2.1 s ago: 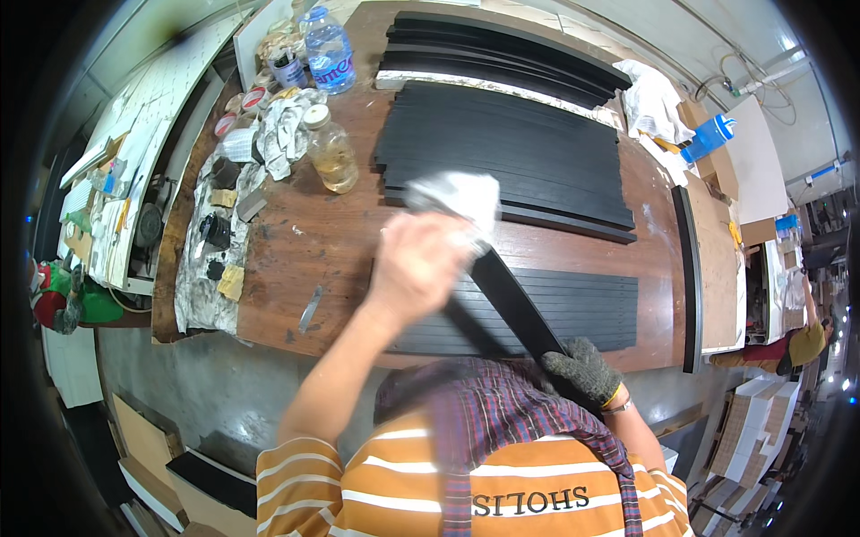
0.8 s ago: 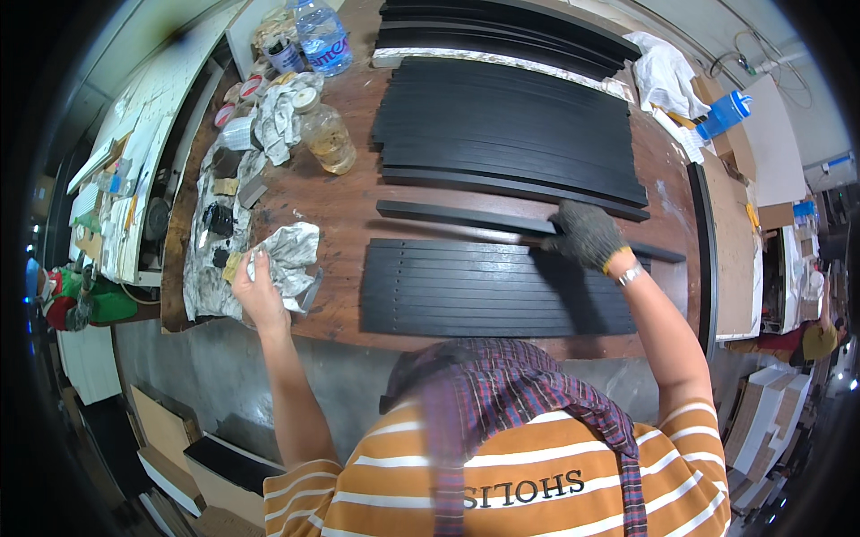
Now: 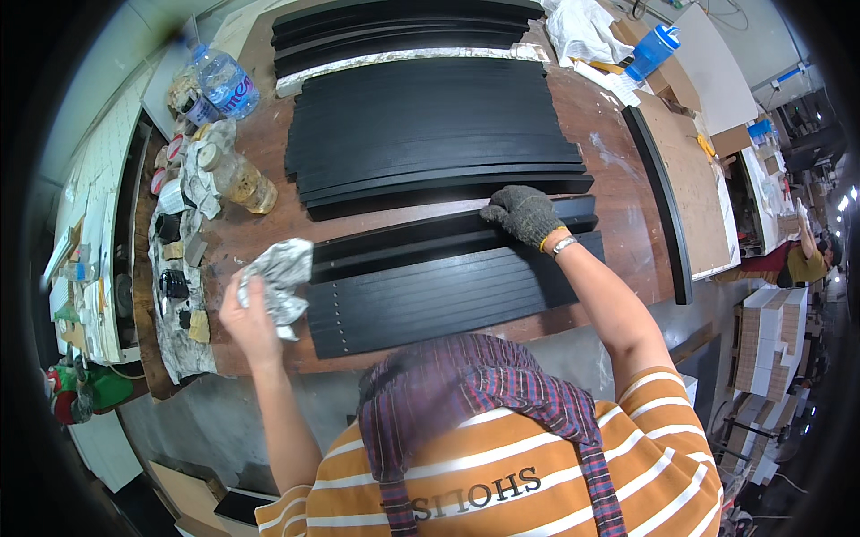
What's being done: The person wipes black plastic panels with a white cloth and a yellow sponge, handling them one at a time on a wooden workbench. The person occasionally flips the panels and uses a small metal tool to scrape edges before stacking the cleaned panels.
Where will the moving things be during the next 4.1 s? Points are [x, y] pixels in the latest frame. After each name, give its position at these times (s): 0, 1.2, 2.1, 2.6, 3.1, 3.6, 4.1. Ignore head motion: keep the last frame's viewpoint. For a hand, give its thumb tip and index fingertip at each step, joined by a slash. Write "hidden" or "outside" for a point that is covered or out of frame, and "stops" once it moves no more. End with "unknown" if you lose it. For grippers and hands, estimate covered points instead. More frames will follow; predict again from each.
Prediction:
white stained cloth: [282, 278] [429, 238] [362, 255] [431, 264] [436, 276] stops
long black panel: [454, 231] [448, 246] [550, 210] [512, 255] [530, 254] [520, 236] [520, 228]
left hand: [254, 276]/[258, 267] [455, 222]/[455, 204] [376, 307]/[357, 256] [452, 261]/[453, 255] [441, 275]/[456, 260] [458, 298]/[453, 256] [448, 296]/[449, 257]
right hand: [483, 210]/[496, 209] [518, 93]/[474, 94] [672, 136]/[646, 125] [552, 126]/[509, 130] [543, 134]/[497, 145] [541, 128]/[502, 140] [532, 135]/[501, 148]

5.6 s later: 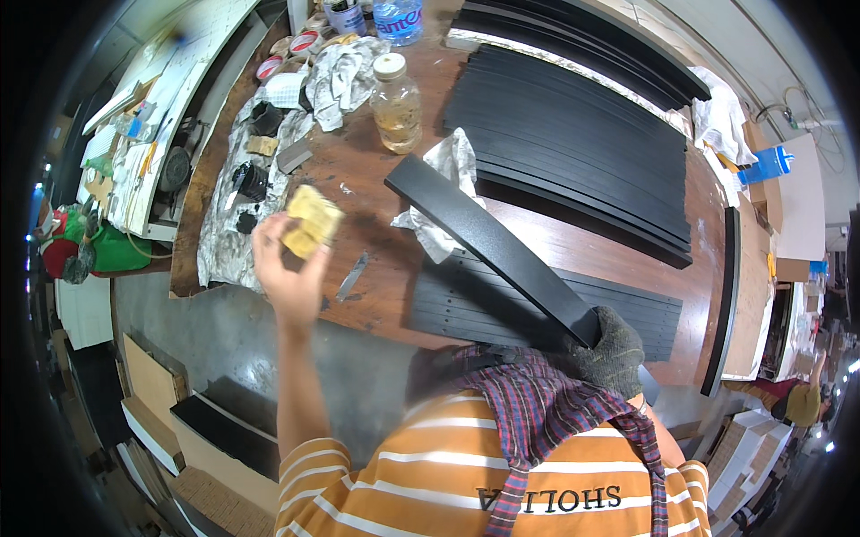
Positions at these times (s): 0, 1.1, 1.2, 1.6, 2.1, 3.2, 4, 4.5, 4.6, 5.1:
white stained cloth: [445, 181] [445, 181] [445, 181] [445, 181] [445, 181] [445, 181] [455, 191] [608, 316] [546, 236] [619, 345]
yellow sponge: [310, 220] [423, 242] [455, 264] [461, 251] [427, 248] [259, 247] stops
long black panel: [508, 255] [527, 271] [525, 268] [530, 274] [525, 276] [537, 286] [553, 302] [532, 259] [556, 289] [545, 248]
left hand: [321, 247]/[294, 223] [407, 274]/[421, 234] [420, 285]/[442, 249] [424, 269]/[450, 227] [389, 268]/[418, 238] [323, 214]/[303, 189] [438, 180]/[433, 164] [571, 322]/[598, 320] [493, 244]/[522, 240] [584, 347]/[614, 331]
right hand: [568, 340]/[588, 319] [574, 352]/[595, 332] [570, 351]/[591, 332] [567, 353]/[592, 334] [572, 353]/[595, 336] [588, 354]/[611, 330] [590, 363]/[614, 350] [574, 350]/[592, 333] [581, 353]/[597, 342] [570, 365]/[574, 333]

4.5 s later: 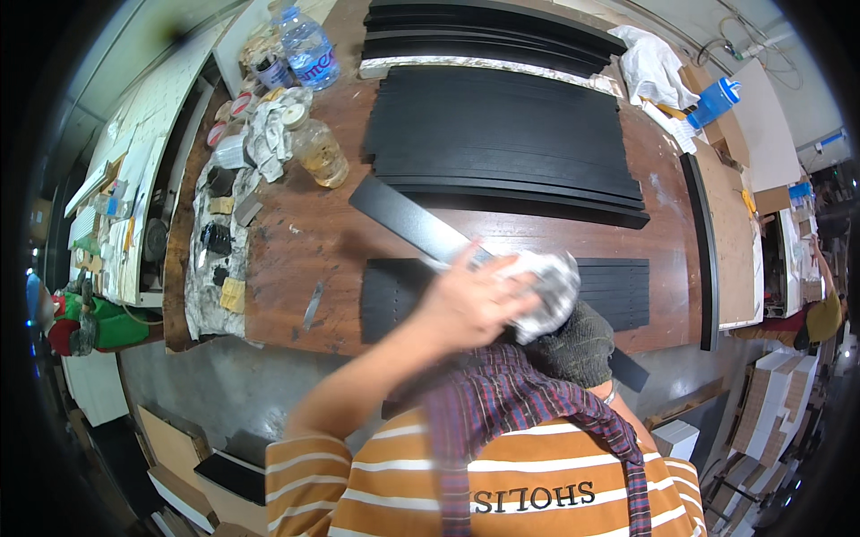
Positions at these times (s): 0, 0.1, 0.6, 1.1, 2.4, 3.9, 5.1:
white stained cloth: [540, 290] [467, 228] [562, 317] [286, 219] [356, 253] [393, 319] [549, 295]
long black panel: [470, 255] [501, 279] [478, 241] [484, 239] [513, 208] hidden hidden
long black panel: hidden hidden [511, 261] [511, 261] [507, 249] [635, 222] [468, 241]
left hand: [513, 305]/[537, 297] [423, 249]/[446, 239] [533, 328]/[557, 305] [266, 222]/[267, 213] [335, 255]/[312, 226] [386, 316]/[397, 296] [534, 305]/[529, 275]
right hand: [533, 334]/[550, 314] [541, 335]/[558, 321] [530, 350]/[529, 317] [543, 343]/[545, 293] [538, 237]/[550, 240] [747, 175]/[730, 171] [517, 342]/[527, 320]

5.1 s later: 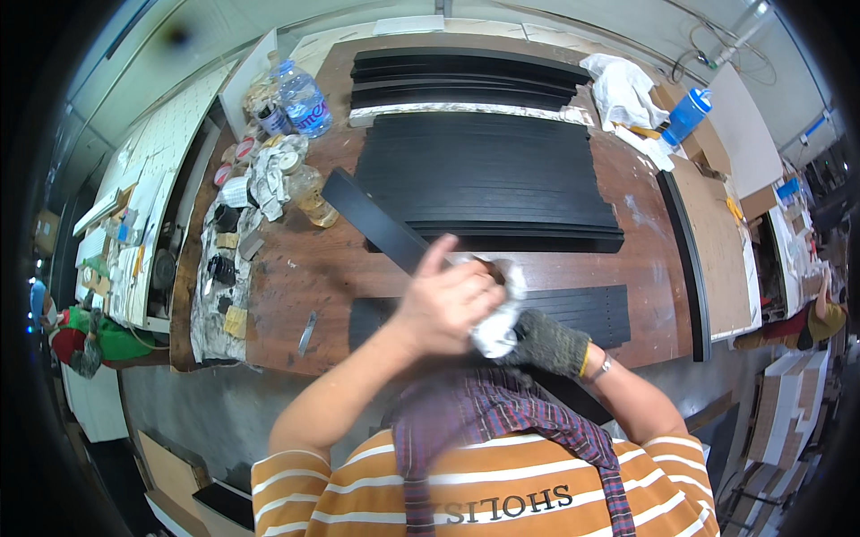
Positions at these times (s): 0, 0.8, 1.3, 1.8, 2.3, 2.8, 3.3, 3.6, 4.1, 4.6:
white stained cloth: [494, 303] [283, 336] [310, 333] [317, 316] [414, 251] [415, 228] [460, 209] [473, 290] [520, 208] [436, 219]
long black panel: [430, 264] [483, 261] [484, 249] [489, 248] [489, 248] [489, 248] hidden hidden hidden hidden
long black panel: [531, 291] [531, 291] [531, 291] [484, 287] [475, 289] [472, 292] [442, 217] [545, 271] [581, 235] [613, 261]
left hand: [500, 323]/[493, 295] [268, 318]/[269, 316] [307, 314]/[306, 310] [316, 297]/[314, 292] [390, 271]/[408, 250] [398, 244]/[395, 224] [470, 218]/[465, 180] [495, 309]/[498, 256] [500, 259]/[508, 220] [461, 266]/[441, 210]
right hand: [487, 358]/[498, 339] [518, 282]/[527, 253] [524, 259]/[530, 231] [537, 279]/[544, 281] [543, 333]/[555, 311] [535, 356]/[557, 336] [506, 237]/[521, 228] [577, 152]/[540, 160] [610, 174]/[595, 170] [671, 198]/[641, 191]

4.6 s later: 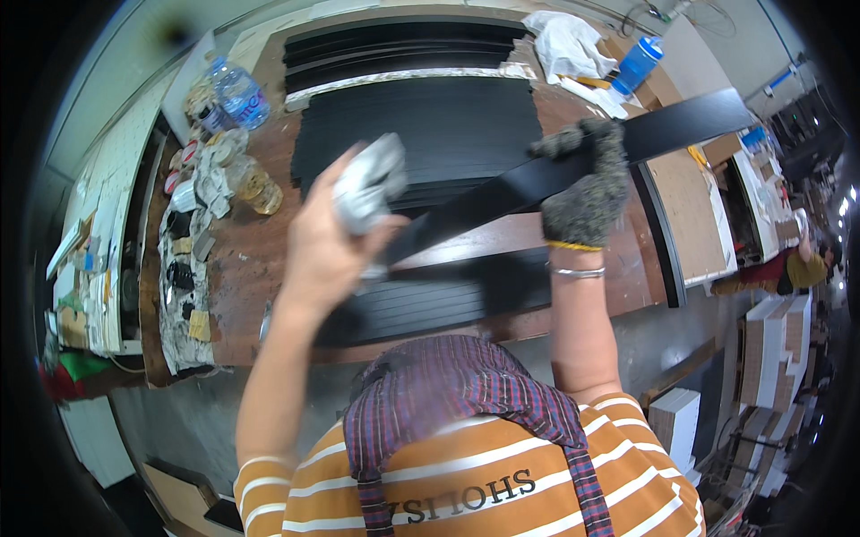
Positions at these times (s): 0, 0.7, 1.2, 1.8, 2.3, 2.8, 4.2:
white stained cloth: [370, 185] [356, 266] [385, 262] [382, 221] stops
long black panel: [531, 184] [520, 204] [509, 214] [488, 208] [400, 162] [306, 162] [310, 209]
left hand: [390, 226]/[367, 173] [355, 276]/[362, 256] [400, 256]/[403, 246] [422, 250]/[431, 263] [371, 237]/[378, 253] [175, 308]/[172, 308] [277, 292]/[267, 284]
right hand: [613, 129]/[579, 125] [601, 138]/[563, 129] [569, 137]/[530, 140] [567, 109]/[522, 110] [390, 216]/[385, 181] [357, 272]/[356, 240] [361, 310]/[354, 294]

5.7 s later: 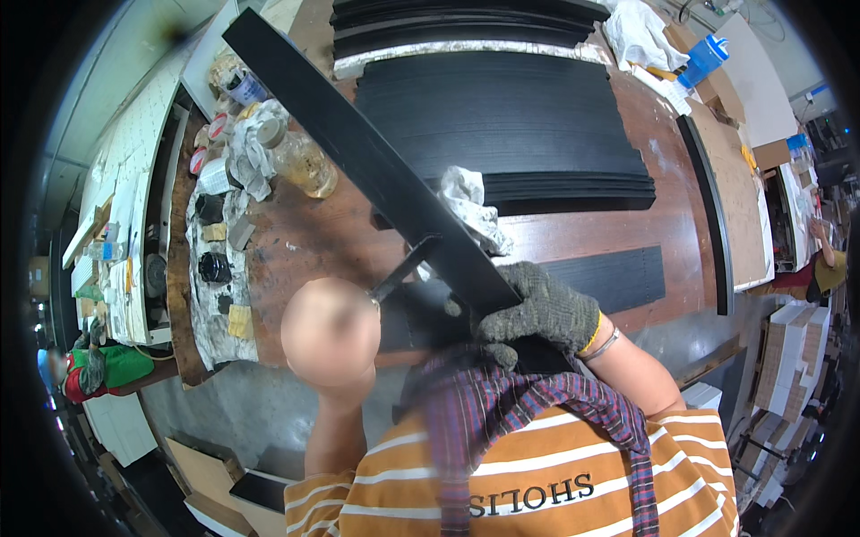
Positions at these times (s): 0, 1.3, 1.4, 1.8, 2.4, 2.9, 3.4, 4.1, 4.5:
small metal scraper: [400, 273] [398, 273] [395, 273] [395, 274] [327, 236] [312, 216] [312, 217] [219, 241] [212, 271]
long black panel: [406, 201] [406, 204] [406, 205] [406, 203] [391, 189] [384, 181] [384, 181] [401, 162] [398, 174]
left hand: [370, 308]/[343, 287] [364, 301]/[356, 298] [363, 301]/[354, 298] [361, 302]/[352, 300] [296, 276]/[293, 279] [285, 254]/[279, 251] [287, 252]/[285, 247] [215, 277]/[217, 272] [207, 288]/[210, 286]
right hand: [481, 331]/[458, 305] [478, 334]/[457, 310] [480, 334]/[458, 309] [480, 331]/[458, 307] [479, 334]/[458, 309] [487, 337]/[459, 315] [486, 337]/[457, 312] [496, 312]/[481, 293] [501, 317]/[491, 306]

